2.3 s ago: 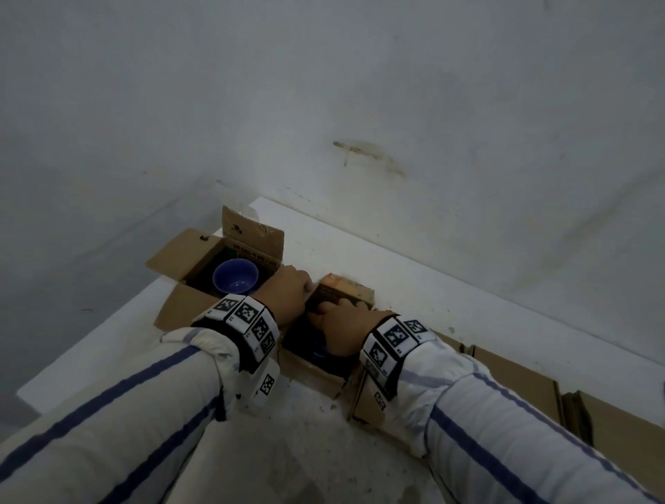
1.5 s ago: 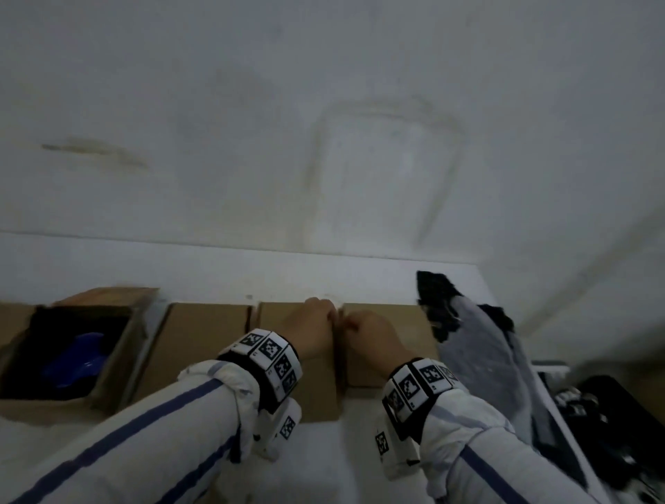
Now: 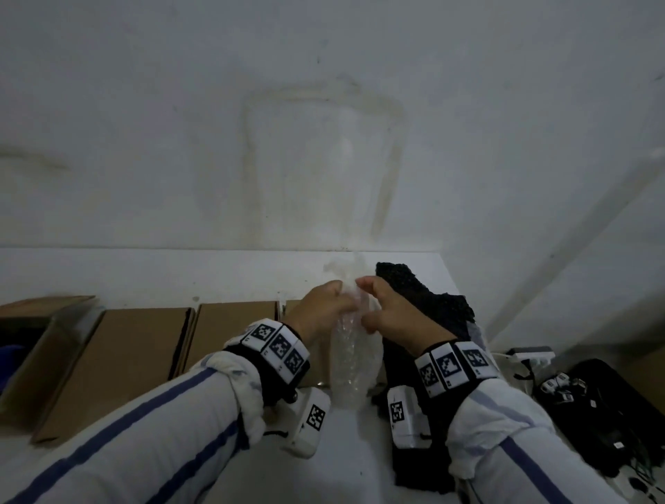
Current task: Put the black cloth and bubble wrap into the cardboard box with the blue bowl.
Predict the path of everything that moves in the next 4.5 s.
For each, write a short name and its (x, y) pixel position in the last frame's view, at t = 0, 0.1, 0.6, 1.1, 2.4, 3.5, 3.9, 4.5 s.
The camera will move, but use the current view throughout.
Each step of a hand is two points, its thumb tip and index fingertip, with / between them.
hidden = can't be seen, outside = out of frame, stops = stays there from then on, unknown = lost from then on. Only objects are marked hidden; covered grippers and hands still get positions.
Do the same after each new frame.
small clear bubble wrap sheet: (353, 346) (329, 340) (96, 326) outside outside outside outside outside
left hand: (364, 304)/(358, 305) (336, 295)/(339, 291) (116, 297)/(120, 290) outside outside outside/(2, 332) outside (250, 327)/(256, 311)
right hand: (361, 321)/(353, 283) (339, 320)/(330, 289) (135, 296)/(132, 256) (20, 322)/outside (3, 361)/(6, 333) (14, 377)/(29, 342) outside/(11, 342) (267, 324)/(266, 326)

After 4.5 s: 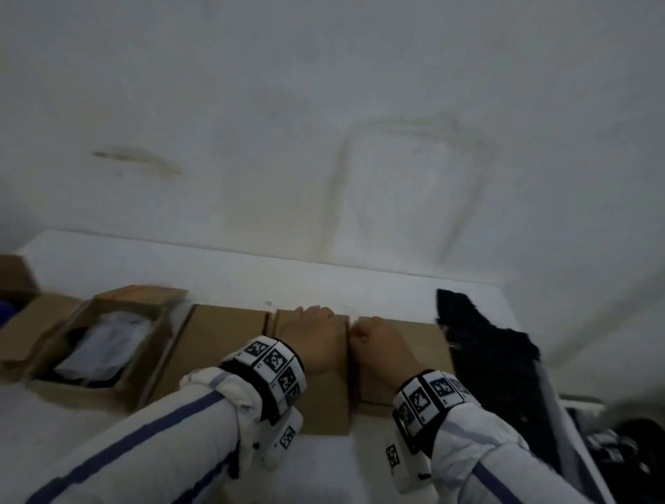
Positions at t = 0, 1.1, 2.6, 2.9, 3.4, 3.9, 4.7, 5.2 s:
black cloth piece: (499, 385) (530, 413) (41, 321) (84, 347) (113, 346) (117, 352) (133, 349) (117, 335)
left hand: (346, 340)/(345, 325) (470, 352)/(462, 352) (49, 270)/(69, 280) (75, 335)/(75, 338) (79, 374)/(103, 312) (88, 360)/(116, 314) (85, 348)/(115, 313) (241, 318)/(257, 307)
right hand: (356, 338)/(352, 341) (489, 370)/(486, 374) (137, 315)/(124, 318) (110, 344)/(144, 345) (122, 376)/(142, 314) (119, 370)/(134, 323) (131, 350)/(143, 320) (259, 323)/(258, 316)

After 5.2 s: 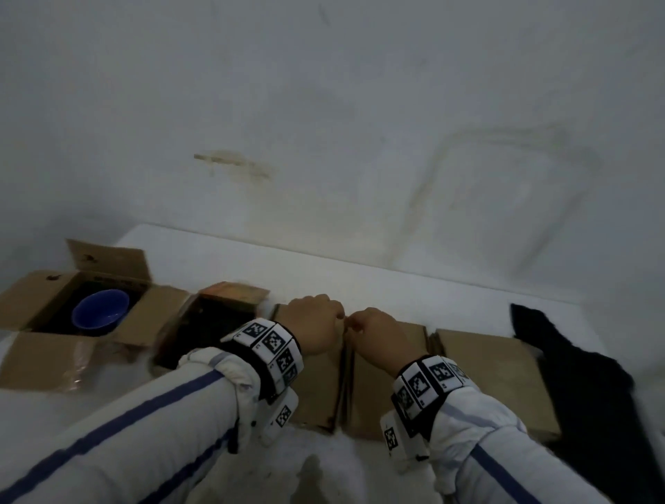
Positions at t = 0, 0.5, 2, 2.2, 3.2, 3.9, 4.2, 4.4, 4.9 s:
speckled black cloth piece: (601, 421) (601, 421) (526, 394) (483, 374) (201, 330) (219, 329) (219, 344) stops
left hand: (334, 323)/(344, 313) (501, 360)/(504, 347) (517, 333)/(531, 338) (459, 303)/(466, 307) (175, 324)/(192, 313) (189, 344)/(205, 306) (196, 344)/(212, 315) stops
right hand: (348, 329)/(344, 321) (549, 372)/(539, 377) (551, 357)/(572, 365) (517, 340)/(525, 327) (226, 347)/(223, 343) (219, 365)/(235, 318) (223, 365)/(227, 323) (217, 364)/(230, 325) (218, 366)/(230, 319)

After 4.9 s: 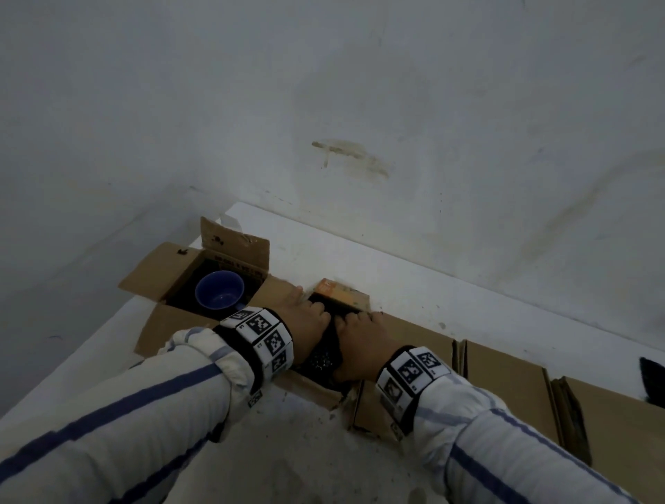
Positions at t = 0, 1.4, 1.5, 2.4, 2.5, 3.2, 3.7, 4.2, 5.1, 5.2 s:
speckled black cloth piece: (325, 349) (341, 338) (341, 338) (341, 338) (341, 338) (341, 338) (341, 338) hidden hidden hidden
large clear bubble wrap sheet: outside outside outside outside outside (549, 385) (378, 326) (340, 340) (333, 343) (334, 344)
left hand: (306, 345)/(321, 320) (639, 437)/(640, 422) outside outside outside (535, 334)/(543, 347) (340, 280)/(324, 246) (325, 299)/(325, 284) (312, 344)/(327, 311) (315, 351)/(331, 314)
right hand: (328, 373)/(337, 323) outside/(658, 435) outside outside outside (589, 375)/(586, 375) (424, 335)/(417, 296) (382, 325)/(381, 320) (355, 329)/(361, 314) (347, 346)/(358, 321)

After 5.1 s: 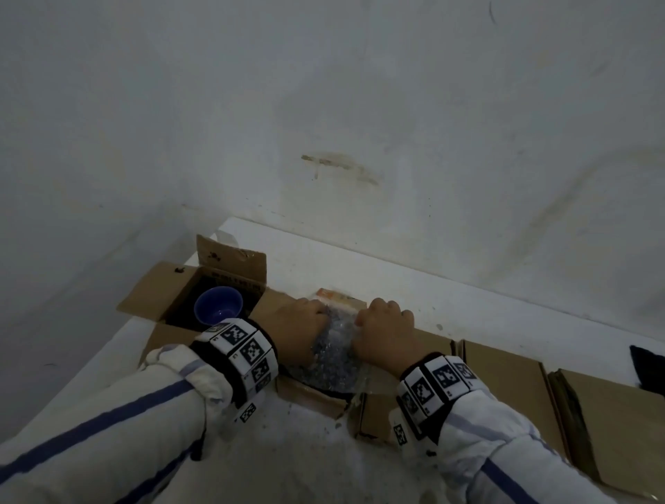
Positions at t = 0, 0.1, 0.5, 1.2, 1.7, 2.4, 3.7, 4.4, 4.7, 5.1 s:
large clear bubble wrap sheet: (335, 351) (335, 351) (333, 350) (329, 349) (328, 349) (326, 350) (342, 358) (362, 361) stops
left hand: (314, 354)/(326, 320) (318, 360)/(330, 322) (324, 354)/(335, 324) (309, 339)/(315, 325) (315, 341)/(324, 321) (309, 343)/(320, 321) (338, 383)/(341, 321) (542, 394)/(548, 392) outside outside
right hand: (355, 335)/(360, 321) (349, 353)/(358, 327) (337, 375)/(347, 325) (328, 374)/(347, 325) (343, 361)/(350, 332) (340, 361)/(349, 332) (350, 339)/(351, 336) (560, 393)/(541, 389) outside outside

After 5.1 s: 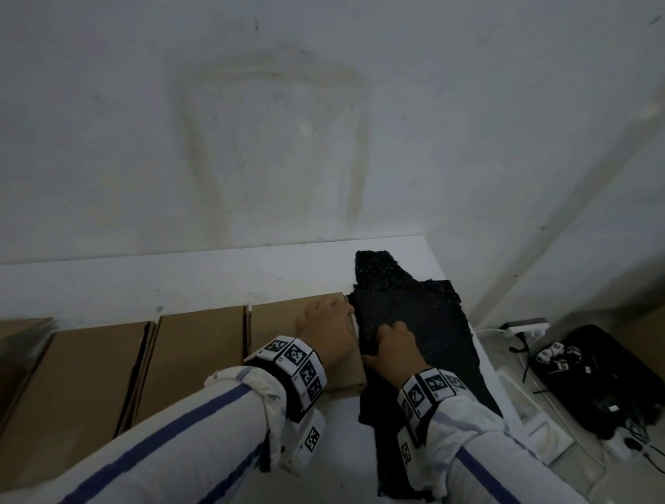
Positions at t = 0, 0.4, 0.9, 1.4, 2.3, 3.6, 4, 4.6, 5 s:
long black cloth sheet: (428, 348) (416, 357) (373, 364) (276, 357) outside outside outside outside outside
left hand: (345, 321)/(354, 306) (349, 314)/(360, 310) (339, 297)/(338, 308) (220, 288)/(246, 287) outside outside outside outside outside
right hand: (363, 354)/(380, 337) (384, 333)/(387, 338) (376, 311)/(373, 318) (322, 313)/(331, 303) (39, 304)/(18, 299) outside outside outside outside

